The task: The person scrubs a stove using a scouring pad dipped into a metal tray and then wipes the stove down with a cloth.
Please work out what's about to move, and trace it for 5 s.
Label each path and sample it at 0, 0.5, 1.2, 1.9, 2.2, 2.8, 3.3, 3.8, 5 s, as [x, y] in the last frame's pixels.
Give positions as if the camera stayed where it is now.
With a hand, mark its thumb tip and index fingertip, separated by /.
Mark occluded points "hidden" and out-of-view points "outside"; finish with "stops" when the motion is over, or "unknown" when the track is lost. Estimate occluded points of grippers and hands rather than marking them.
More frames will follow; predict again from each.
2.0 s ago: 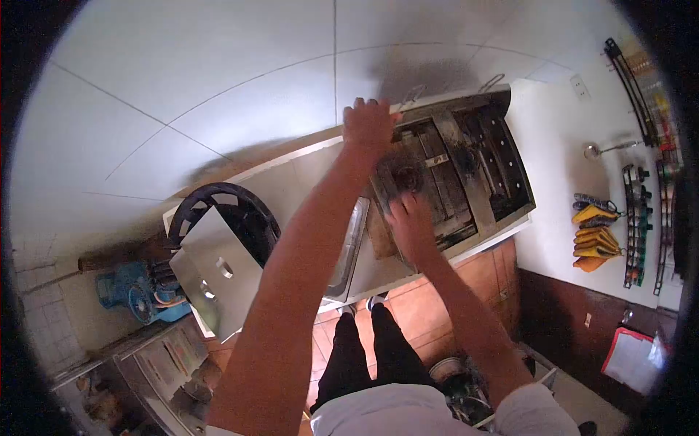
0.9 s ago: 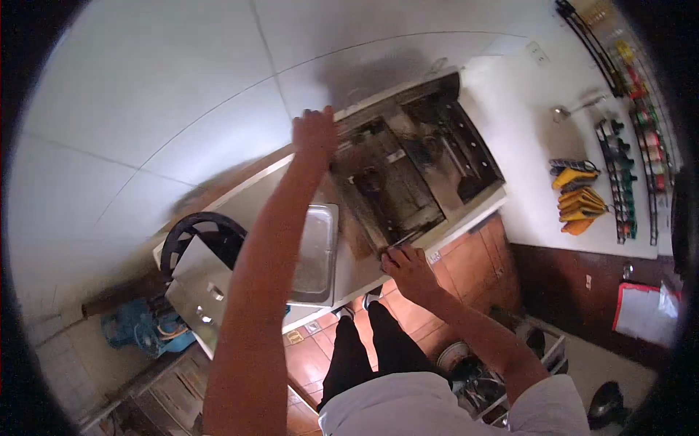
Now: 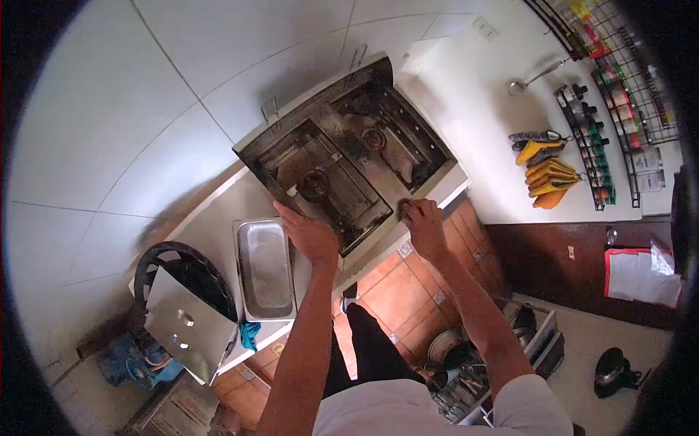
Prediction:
dark steel wool scouring pad: [405, 207] [397, 201] [391, 188] [358, 133] [328, 134] [406, 213] [344, 263] [406, 216] [434, 146]
left hand: [313, 216]/[273, 203] [300, 226]/[269, 204] [299, 226]/[265, 205] [296, 226]/[262, 205] [296, 227]/[264, 206] [294, 223]/[264, 201] [293, 221]/[265, 204] [298, 217]/[267, 204] [370, 170]/[343, 179]
right hand: [402, 221]/[405, 206] [399, 217]/[400, 200] [374, 186]/[386, 176] [352, 144]/[366, 122] [324, 163]/[323, 140] [401, 219]/[407, 209] [346, 278]/[345, 264] [404, 230]/[409, 212] [429, 150]/[433, 133]

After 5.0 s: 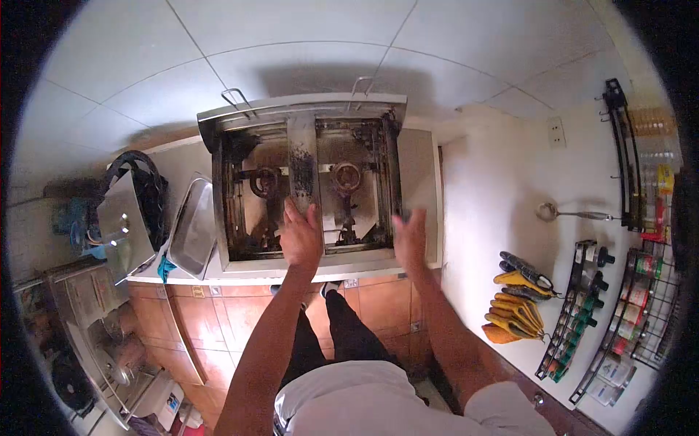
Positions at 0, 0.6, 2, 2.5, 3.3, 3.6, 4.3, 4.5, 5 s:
dark steel wool scouring pad: [403, 218] [402, 217] [392, 182] [391, 218] [401, 209] [401, 179] [400, 212] [395, 157] [393, 159]
right hand: [394, 219]/[413, 205] [392, 211]/[414, 203] [388, 193]/[394, 185] [386, 218]/[395, 210] [394, 205]/[410, 191] [393, 180]/[413, 169] [391, 214]/[406, 205] [388, 158]/[403, 151] [391, 157]/[403, 153]

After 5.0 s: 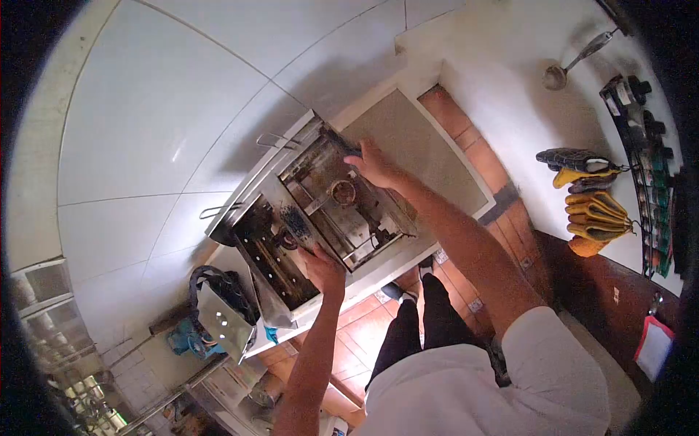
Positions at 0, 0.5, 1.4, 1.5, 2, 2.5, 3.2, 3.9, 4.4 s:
dark steel wool scouring pad: [354, 156] [356, 161] [402, 235] [374, 254] [392, 241] [402, 229] [412, 225] [396, 204] [416, 228]
right hand: [347, 158]/[362, 142] [351, 172]/[367, 154] [396, 248]/[398, 237] [370, 272]/[369, 261] [389, 256]/[391, 246] [405, 235]/[407, 225] [408, 234]/[417, 217] [396, 217]/[405, 206] [408, 230]/[417, 218]

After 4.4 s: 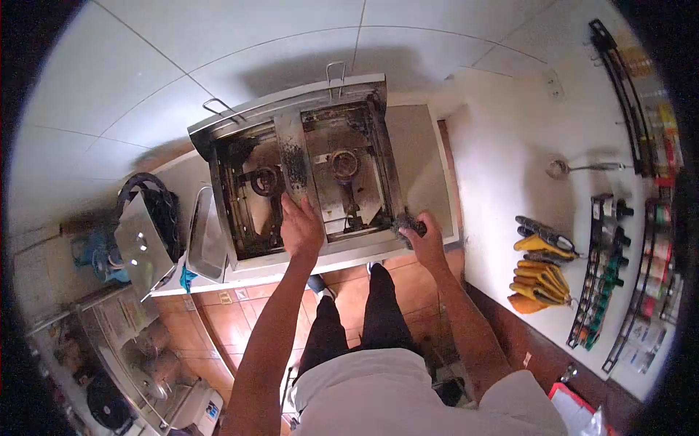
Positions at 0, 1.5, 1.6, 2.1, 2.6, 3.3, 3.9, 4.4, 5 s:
dark steel wool scouring pad: [410, 226] [387, 180] [381, 124] [374, 101] [377, 98] [385, 108] [379, 99] [372, 101] [377, 102]
left hand: [306, 198]/[285, 194] [316, 215]/[284, 194] [319, 212]/[287, 191] [319, 216]/[286, 194] [315, 218]/[279, 196] [311, 160]/[274, 153] [303, 164]/[272, 151] stops
right hand: [402, 225]/[415, 218] [386, 175]/[386, 167] [381, 128]/[381, 120] [376, 101]/[376, 96] [380, 99]/[383, 97] [385, 112]/[387, 107] [377, 99]/[379, 98] [371, 99]/[371, 99] [376, 102]/[376, 101]

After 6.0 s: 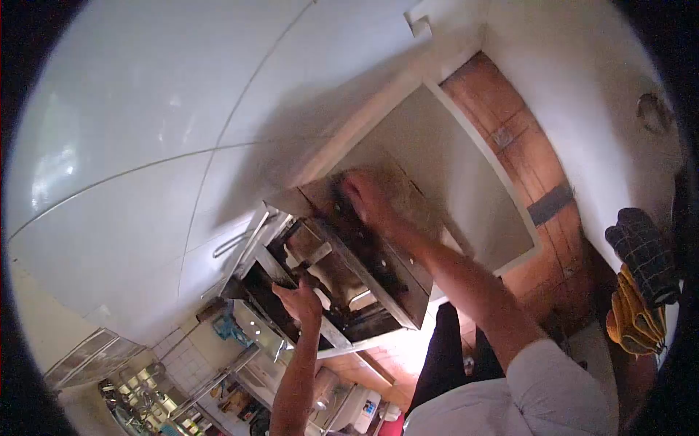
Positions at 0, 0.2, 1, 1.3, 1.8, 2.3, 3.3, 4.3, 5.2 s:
dark steel wool scouring pad: [341, 185] [371, 200] [376, 231] [424, 272] [419, 297] [426, 317] [367, 230] [273, 237] [345, 343]
left hand: [302, 276]/[273, 281] [302, 276]/[273, 282] [300, 275]/[274, 280] [298, 274]/[275, 282] [302, 272]/[276, 284] [299, 265]/[276, 281] [302, 278]/[274, 285] [320, 328]/[288, 315] [261, 328]/[266, 316]
right hand: [345, 188]/[347, 188] [370, 200]/[368, 195] [380, 234]/[379, 225] [424, 272]/[424, 266] [423, 298]/[422, 293] [425, 319]/[427, 317] [374, 236]/[371, 230] [271, 240]/[268, 231] [348, 353]/[339, 334]

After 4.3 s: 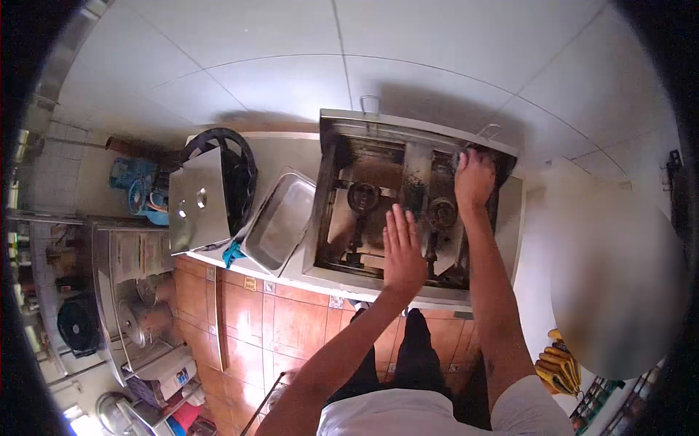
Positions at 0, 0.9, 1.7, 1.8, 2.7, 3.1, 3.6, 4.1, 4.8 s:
dark steel wool scouring pad: [467, 156] [449, 273] [373, 309] [312, 315] [269, 224] [268, 236] [248, 245] [291, 247] [355, 167]
left hand: [412, 249]/[406, 213] [317, 198]/[319, 194] [278, 209]/[283, 203] [253, 230]/[255, 224] [234, 308]/[237, 302] [236, 282]/[238, 275] [238, 195]/[235, 183] [225, 171]/[232, 166] [322, 185]/[320, 171]
right hand: [463, 155]/[468, 149] [439, 286]/[453, 261] [370, 326]/[376, 293] [310, 331]/[313, 300] [261, 234]/[264, 225] [260, 245]/[261, 234] [241, 249]/[253, 236] [282, 246]/[288, 237] [357, 162]/[356, 163]

